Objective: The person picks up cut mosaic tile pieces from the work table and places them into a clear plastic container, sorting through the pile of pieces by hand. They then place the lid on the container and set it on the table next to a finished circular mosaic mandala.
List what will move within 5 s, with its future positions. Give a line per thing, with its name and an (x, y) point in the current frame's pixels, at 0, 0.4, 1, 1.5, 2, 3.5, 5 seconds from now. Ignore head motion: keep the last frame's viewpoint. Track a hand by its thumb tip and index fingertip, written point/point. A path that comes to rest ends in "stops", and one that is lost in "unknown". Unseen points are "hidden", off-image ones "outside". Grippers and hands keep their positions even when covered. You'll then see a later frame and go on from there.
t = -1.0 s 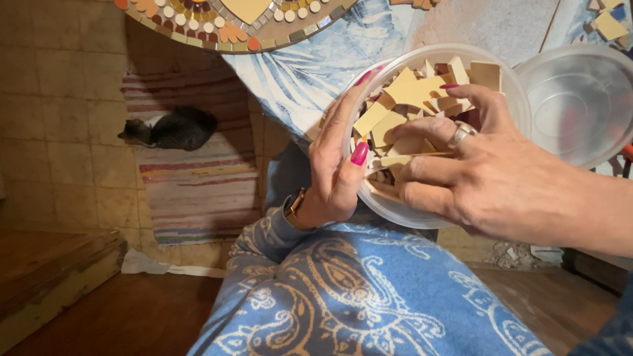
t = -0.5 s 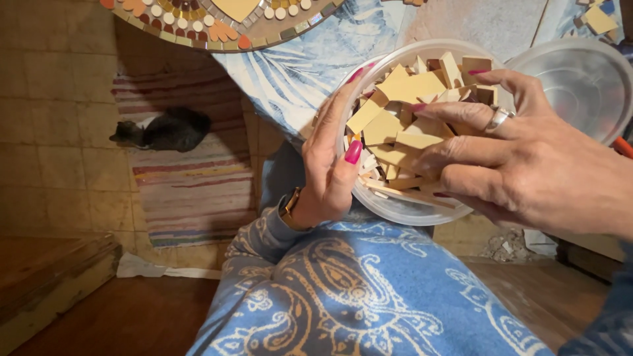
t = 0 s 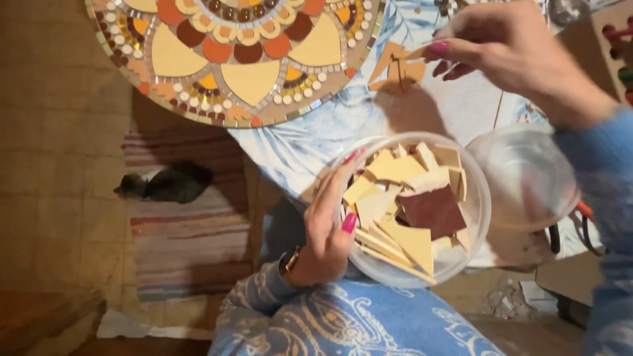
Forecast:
clear plastic container of tile pieces: (410, 210) (407, 207) (407, 194) (407, 193) (411, 192) (423, 198) (415, 197)
round clear plastic lid: (522, 178) (522, 178) (522, 178) (522, 178) (522, 178) (522, 178) (524, 158)
small tan-orange tile shard: (415, 53) (404, 47) hidden hidden hidden hidden hidden
left hand: (348, 214)/(353, 159) (344, 210)/(347, 159) (342, 201)/(345, 156) (341, 202)/(349, 153) (345, 200)/(346, 153) (343, 203)/(357, 145) (346, 209)/(351, 147)
right hand: (438, 47)/(436, 52) (413, 40)/(414, 36) (385, 240)/(364, 216) (393, 233)/(367, 217) (379, 223)/(362, 194) (385, 262)/(355, 227) (573, 211)/(590, 207)

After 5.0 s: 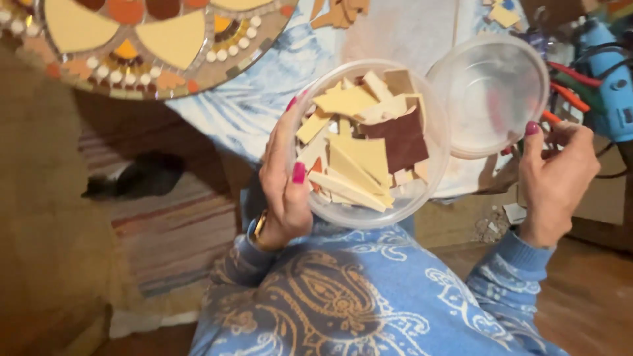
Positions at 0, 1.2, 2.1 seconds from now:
clear plastic container of tile pieces: (369, 144) (362, 150) (384, 165)
round clear plastic lid: (488, 96) (376, 128) (376, 153)
left hand: (299, 169)/(294, 102) (304, 173)/(299, 100) (332, 186)/(340, 105)
right hand: (539, 141)/(555, 135) (414, 88)/(417, 104) (426, 128)/(401, 89)

